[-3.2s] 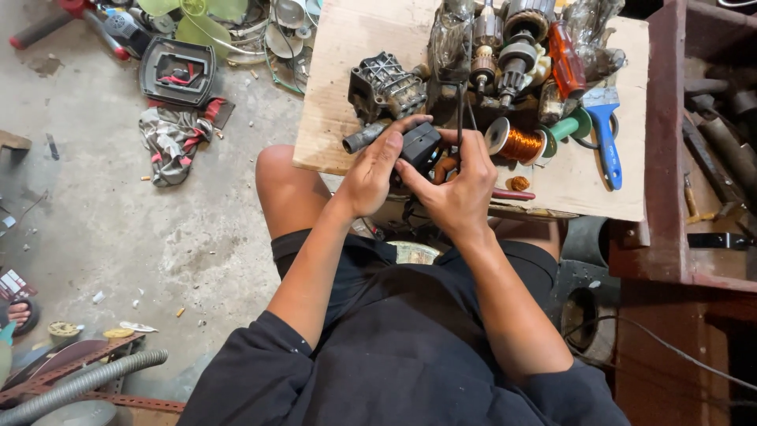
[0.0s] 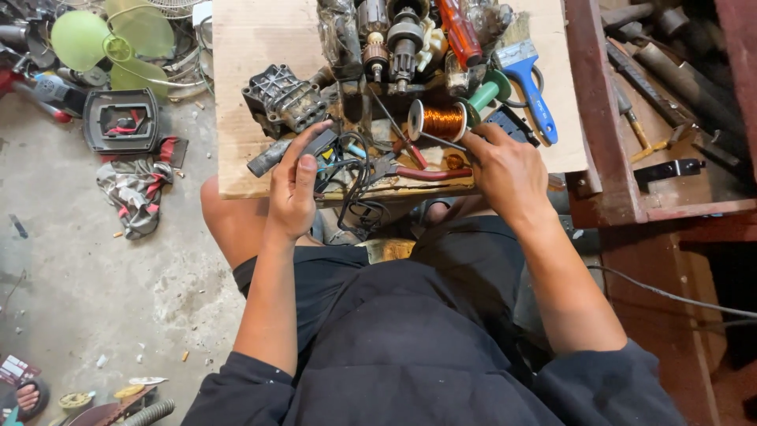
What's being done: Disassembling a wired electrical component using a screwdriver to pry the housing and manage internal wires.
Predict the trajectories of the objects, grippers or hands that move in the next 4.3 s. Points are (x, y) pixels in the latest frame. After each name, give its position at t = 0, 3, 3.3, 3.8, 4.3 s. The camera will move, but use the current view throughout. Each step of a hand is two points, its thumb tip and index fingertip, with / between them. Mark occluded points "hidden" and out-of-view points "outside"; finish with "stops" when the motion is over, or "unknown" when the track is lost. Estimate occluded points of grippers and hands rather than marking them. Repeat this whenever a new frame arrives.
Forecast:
black wired switch box with attached pump head: (312, 142) (288, 152) (278, 153) (269, 160) (273, 164)
black plastic housing cover: (509, 123) (501, 133) (493, 137) stops
thin dark screwdriver: (450, 144) (519, 113) (529, 130) (383, 185) (348, 152)
left hand: (298, 161)/(329, 129) (254, 153)/(285, 117) (231, 155)/(263, 114) (223, 159)/(254, 119) (233, 162)/(264, 121)
right hand: (477, 148)/(462, 142) (516, 131)/(523, 122) (505, 138)/(530, 120) (348, 204)/(352, 184) (315, 160)/(327, 165)

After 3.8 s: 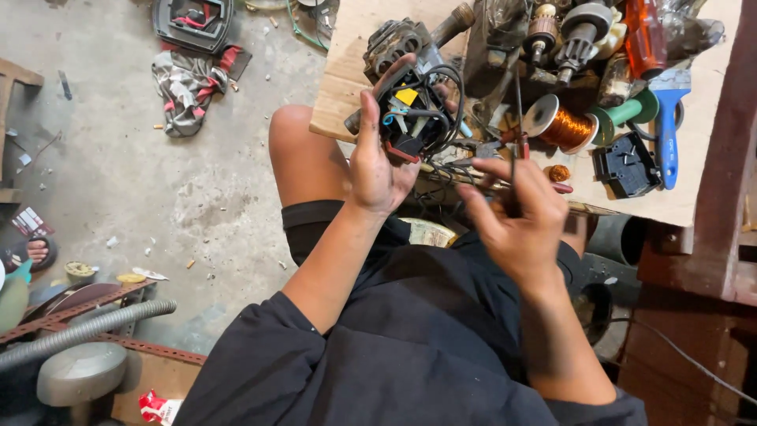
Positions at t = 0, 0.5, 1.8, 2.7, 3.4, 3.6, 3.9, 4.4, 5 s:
black wired switch box with attached pump head: (409, 111) (410, 117) (414, 109) (417, 117) (422, 126) (422, 129) (418, 130) (423, 133) (428, 138)
thin dark screwdriver: (513, 178) (497, 131) (474, 64) (513, 156) (498, 161) (525, 151) (524, 156) (476, 143) (468, 132)
left hand: (366, 94)/(412, 61) (373, 100)/(418, 67) (423, 139)/(429, 83) (414, 122)/(426, 77) (419, 143)/(430, 86) (421, 149)/(430, 91) (416, 151)/(424, 96) (421, 165)/(436, 95) (421, 158)/(440, 105)
right hand: (464, 184)/(479, 165) (453, 127)/(466, 137) (448, 86)/(463, 78) (457, 158)/(471, 137) (457, 186)/(453, 170) (475, 172)/(470, 157) (476, 163)/(472, 153) (441, 171)/(446, 164) (445, 153)/(448, 176)

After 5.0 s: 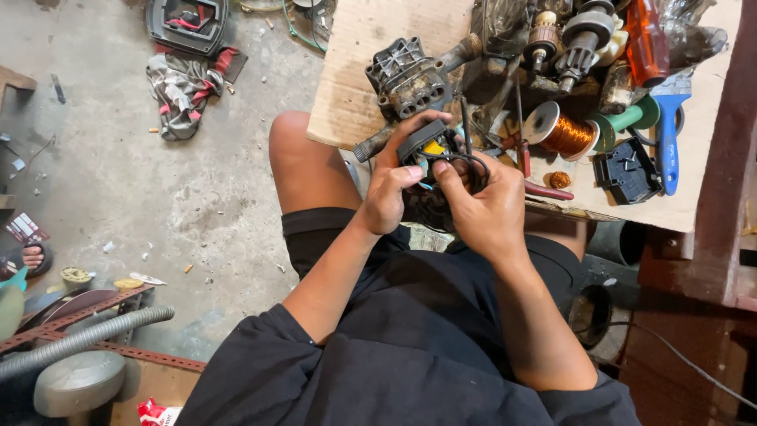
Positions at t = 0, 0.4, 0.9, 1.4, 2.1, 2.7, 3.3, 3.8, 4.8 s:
black wired switch box with attached pump head: (427, 148) (424, 150) (418, 151) (411, 134) (400, 109) (404, 113) (404, 126) (408, 127) (423, 134)
thin dark screwdriver: (467, 142) (455, 152) (460, 146) (486, 142) (502, 138) (508, 144) (492, 159) (499, 161) (483, 155)
left hand: (420, 170)/(439, 115) (410, 168)/(432, 110) (412, 177)/(432, 114) (400, 157)/(418, 91) (380, 121)/(411, 90) (412, 139)/(410, 64) (419, 150)/(413, 82) (401, 170)/(419, 79) (410, 171)/(428, 91)
right hand: (444, 163)/(447, 186) (434, 164)/(445, 190) (440, 164)/(439, 186) (456, 152)/(451, 160) (461, 146)/(451, 132) (462, 149)/(465, 130) (442, 162)/(453, 136) (459, 155)/(471, 131) (447, 145)/(449, 170)

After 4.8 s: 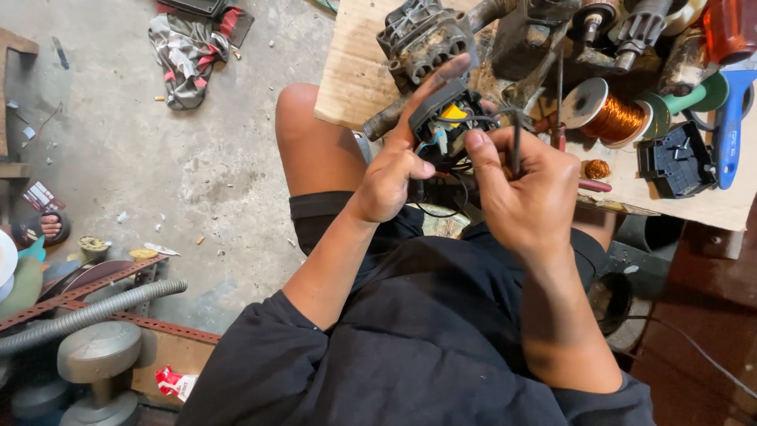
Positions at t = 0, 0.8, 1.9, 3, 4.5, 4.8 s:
black wired switch box with attached pump head: (448, 121) (455, 122) (452, 123) (449, 144) (446, 135) (449, 133)
thin dark screwdriver: (517, 146) (540, 150) (539, 136) (567, 164) (558, 169) (566, 155)
left hand: (431, 163)/(457, 68) (444, 164)/(464, 77) (442, 165)/(461, 78) (460, 167)/(463, 100) (459, 163)/(457, 93) (453, 170)/(459, 93)
right hand: (475, 133)/(475, 162) (479, 130)/(480, 162) (474, 126)/(474, 160) (499, 160)/(503, 155) (488, 145)/(488, 145) (487, 145)/(487, 140)

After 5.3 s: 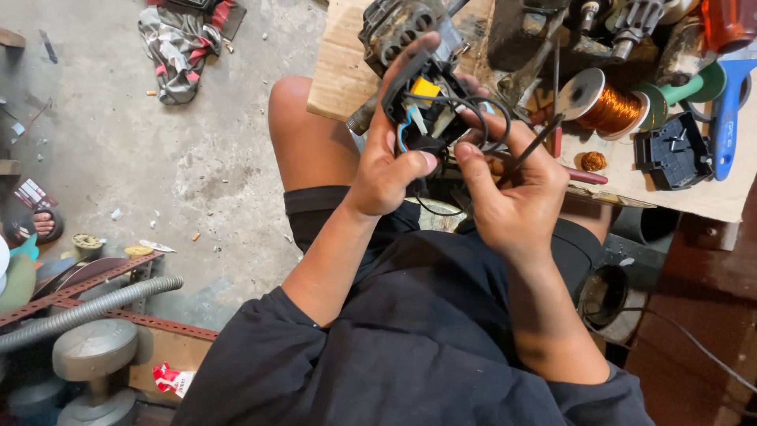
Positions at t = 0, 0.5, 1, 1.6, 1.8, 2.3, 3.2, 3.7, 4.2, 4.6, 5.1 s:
black wired switch box with attached pump head: (425, 102) (415, 91) (413, 90) (420, 95) (419, 95) (421, 96) (424, 97) (463, 118) (467, 122) stops
thin dark screwdriver: (532, 146) (522, 135) (523, 141) (524, 111) (525, 106) (527, 103) (529, 103) (542, 113) (561, 130) (559, 142) (560, 135)
left hand: (436, 155)/(435, 44) (421, 146)/(425, 28) (422, 143)/(424, 28) (428, 152)/(425, 40) (425, 152)/(426, 39) (425, 155)/(426, 40) (432, 151)/(431, 35) (458, 160)/(471, 69) (470, 160)/(475, 80) stops
right hand: (464, 145)/(475, 116) (454, 132)/(462, 106) (455, 135)/(461, 108) (458, 103)/(479, 109) (455, 101)/(476, 108) (458, 102)/(478, 105) (464, 101)/(485, 102) (476, 131)/(488, 152) (489, 128)/(488, 143) (496, 128)/(495, 134) (496, 128)/(499, 134)

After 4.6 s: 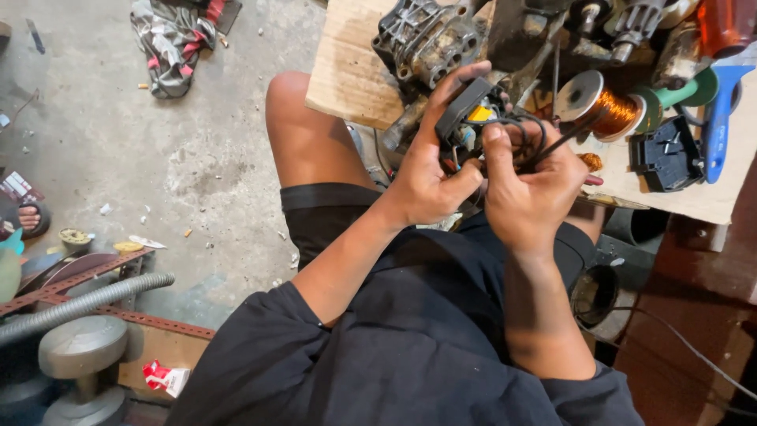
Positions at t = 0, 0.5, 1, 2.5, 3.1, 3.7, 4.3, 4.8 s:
black wired switch box with attached pump head: (471, 117) (474, 118) (470, 122) (453, 125) (474, 119) (484, 124) (490, 109) (481, 114)
thin dark screwdriver: (561, 141) (561, 134) (559, 138) (553, 192) (583, 185) (545, 171) (549, 172) (574, 158)
left hand: (478, 149)/(480, 71) (474, 153)/(478, 75) (476, 153)/(478, 75) (433, 124)/(470, 78) (454, 147)/(492, 75) (456, 144)/(502, 79) (481, 129)/(509, 79) (472, 129)/(500, 82)
right hand: (498, 125)/(497, 132) (498, 126)/(500, 132) (499, 126)/(500, 132) (490, 171)/(484, 159) (508, 144)/(520, 118) (481, 159)/(495, 151) (511, 140)/(507, 132) (508, 148)/(507, 145)

